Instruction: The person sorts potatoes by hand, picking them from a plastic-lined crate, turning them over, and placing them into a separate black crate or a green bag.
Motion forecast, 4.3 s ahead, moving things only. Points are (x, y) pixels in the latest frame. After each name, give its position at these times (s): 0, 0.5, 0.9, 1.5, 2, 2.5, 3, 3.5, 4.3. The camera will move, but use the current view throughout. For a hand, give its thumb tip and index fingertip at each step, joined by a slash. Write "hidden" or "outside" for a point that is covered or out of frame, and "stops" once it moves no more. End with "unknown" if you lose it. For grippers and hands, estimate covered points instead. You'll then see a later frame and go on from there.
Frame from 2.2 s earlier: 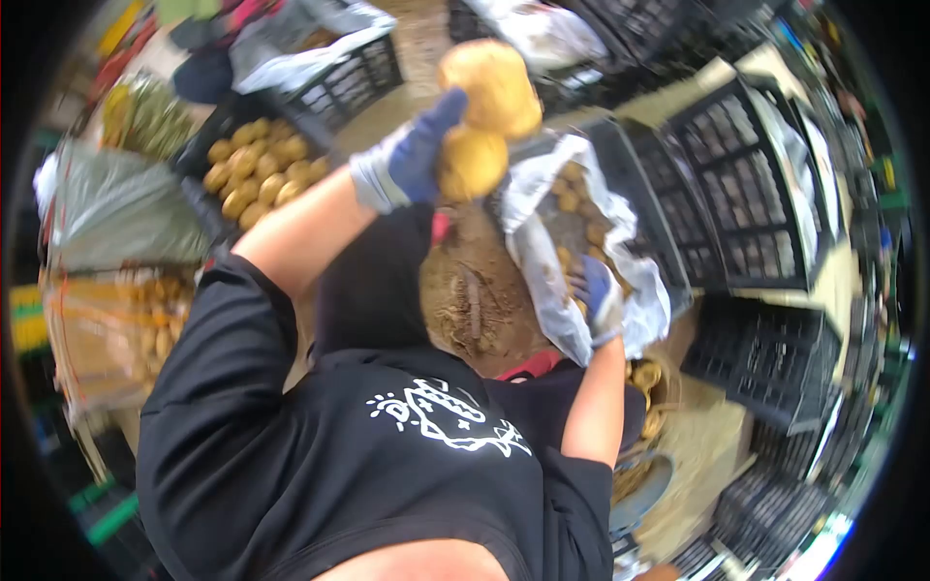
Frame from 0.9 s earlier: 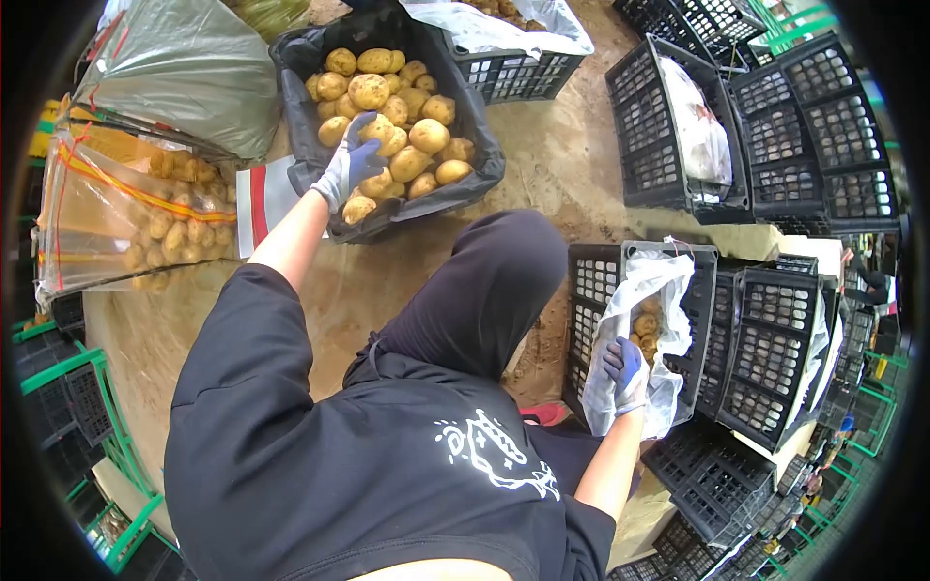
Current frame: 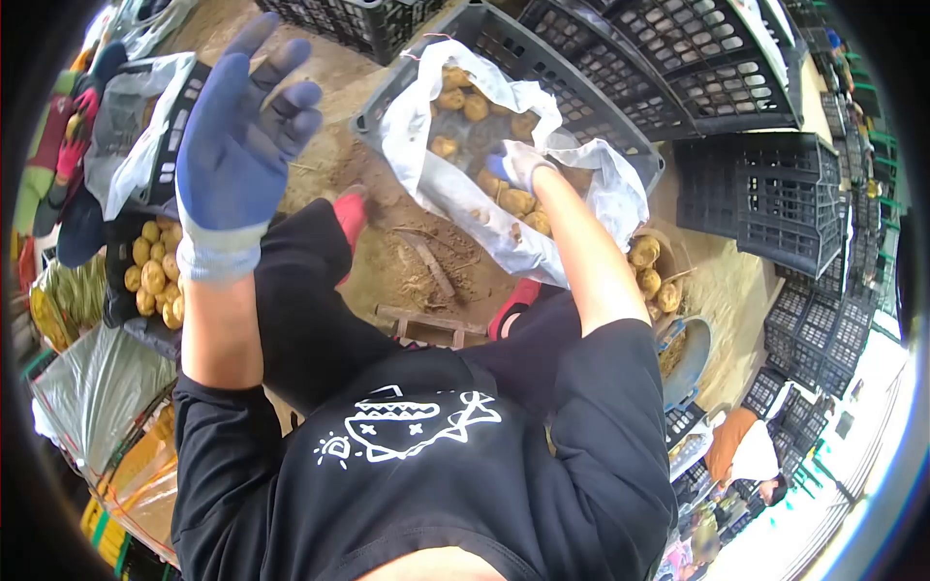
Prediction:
round yellow potato: (445, 147) (445, 147) (424, 119) (521, 151) (525, 297) (559, 259) (560, 259) (557, 249) (540, 259)
dirt-patched yellow potato: hidden hidden hidden (531, 198) hidden hidden hidden (513, 262) hidden
left hand: (214, 86)/(270, 36) (320, 80)/(340, 76) (328, 75)/(347, 68) (446, 179)/(439, 106) (469, 259)/(508, 207) (484, 250)/(515, 195) (488, 247)/(502, 181) (495, 233)/(503, 173) (480, 218)/(482, 185)
right hand: (491, 162)/(497, 155) (440, 144)/(435, 132) (423, 142)/(413, 124) (507, 141)/(476, 161) (505, 232)/(501, 221) (516, 212)/(510, 205) (526, 211)/(518, 202) (527, 212)/(516, 189) (476, 256)/(479, 207)

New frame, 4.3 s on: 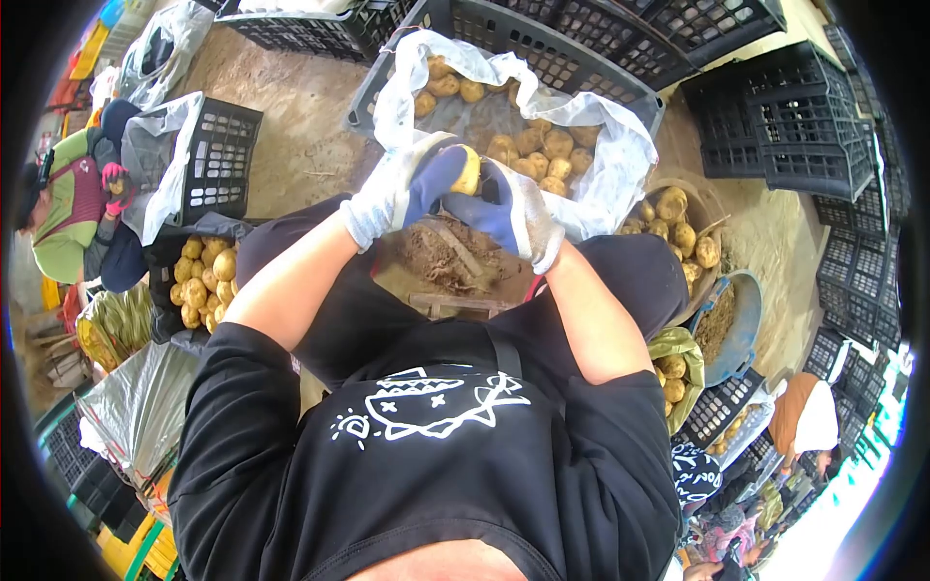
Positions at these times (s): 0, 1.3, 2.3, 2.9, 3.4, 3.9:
round yellow potato: (464, 170) (458, 160) (468, 170) (170, 237) hidden hidden
dirt-patched yellow potato: hidden hidden (501, 203) (470, 227) (449, 189) (389, 118)
left hand: (456, 173)/(456, 145) (444, 147)/(452, 151) (444, 133)/(473, 148) (167, 232)/(171, 221) (334, 122)/(355, 99) (386, 78)/(407, 69)
right hand: (449, 204)/(450, 162) (453, 197)/(479, 140) (497, 158)/(486, 149) (461, 198)/(451, 204) (461, 172)/(444, 191) (553, 164)/(558, 164)

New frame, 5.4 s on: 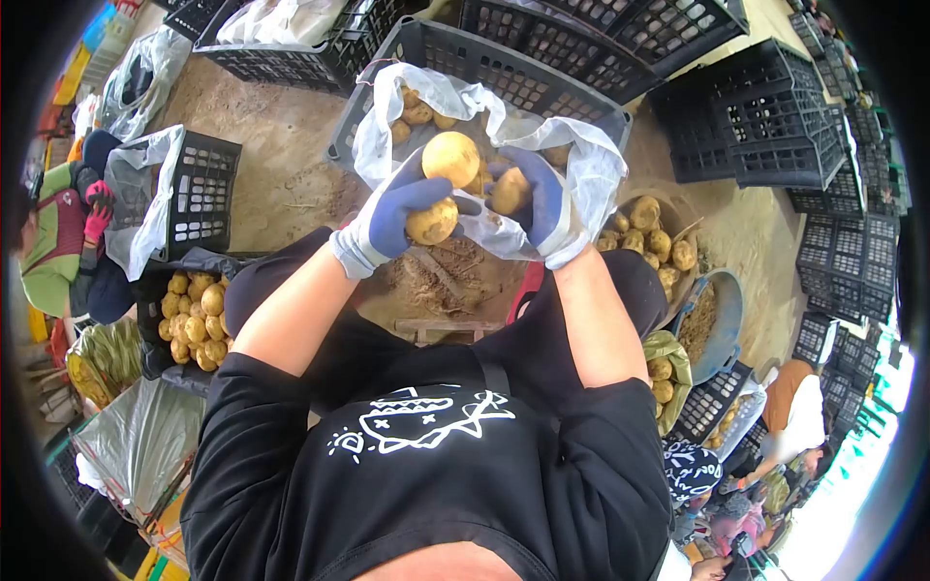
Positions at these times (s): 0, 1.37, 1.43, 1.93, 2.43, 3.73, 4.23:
dirt-patched yellow potato: (432, 221) (185, 360) (168, 375) hidden hidden hidden hidden
pale round potato: (450, 158) (169, 350) (176, 360) hidden hidden hidden hidden
small brownish potato: (509, 190) (502, 223) (497, 225) hidden hidden hidden hidden
left hand: (447, 178)/(464, 147) (160, 363)/(162, 348) (146, 377)/(148, 363) (79, 473)/(70, 451) (126, 149)/(151, 118) (336, 113)/(362, 103) (353, 114)/(369, 104)
right hand: (503, 172)/(498, 158) (454, 168)/(454, 172) (444, 168)/(444, 173) (410, 187)/(415, 188) (509, 194)/(514, 190) (517, 223)/(527, 224) (502, 184)/(510, 184)

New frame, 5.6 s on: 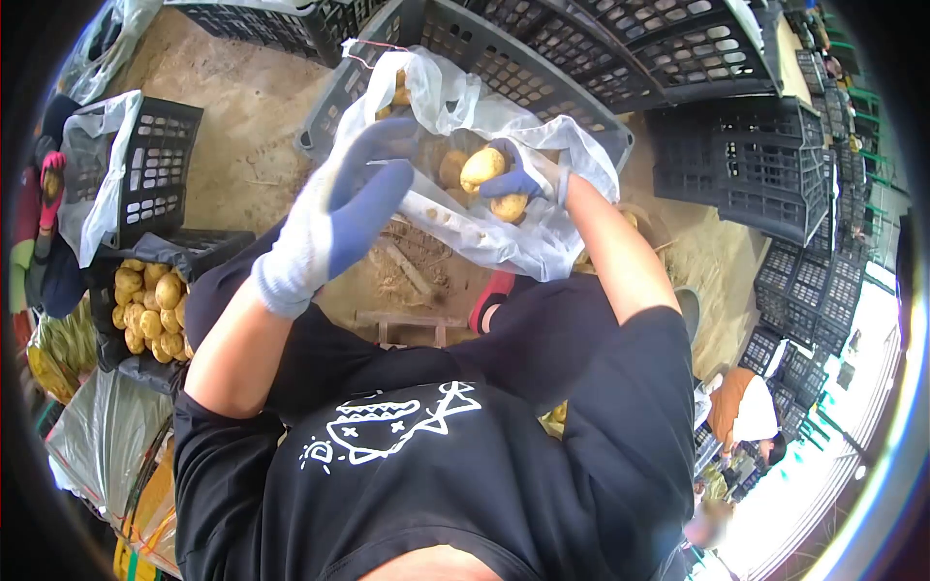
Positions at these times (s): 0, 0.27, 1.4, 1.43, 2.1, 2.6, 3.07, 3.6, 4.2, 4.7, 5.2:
oval yellow potato: (482, 168) (468, 175) (432, 248) (432, 247) (423, 246) (436, 269) (437, 261) (428, 225) (445, 263) (437, 256) (439, 236)
large yellow potato: hidden (483, 138) (460, 185) (459, 184) (455, 182) (440, 214) (437, 201) (438, 168) hidden hidden (478, 190)
dirt-streaked yellow potato: (509, 205) (494, 233) (491, 241) (490, 240) (525, 188) (478, 201) (481, 194) (472, 201) (475, 199) (465, 194) (450, 167)
left hand: (397, 176)/(408, 127) (454, 197)/(449, 147) (465, 203)/(458, 147) (464, 203)/(456, 146) (441, 196)/(452, 145) (474, 225)/(467, 181) (473, 224)/(460, 173) (455, 227)/(470, 172) (481, 246)/(473, 174) (472, 233)/(454, 166) (443, 181)/(463, 159)
right hand: (483, 198)/(480, 157) (481, 205)/(489, 144) (465, 234)/(479, 160) (464, 233)/(478, 160) (563, 164)/(522, 151) (510, 180)/(498, 160) (512, 185)/(503, 174) (479, 215)/(478, 189) (483, 209)/(489, 169) (474, 211)/(489, 162) (513, 174)/(517, 149)

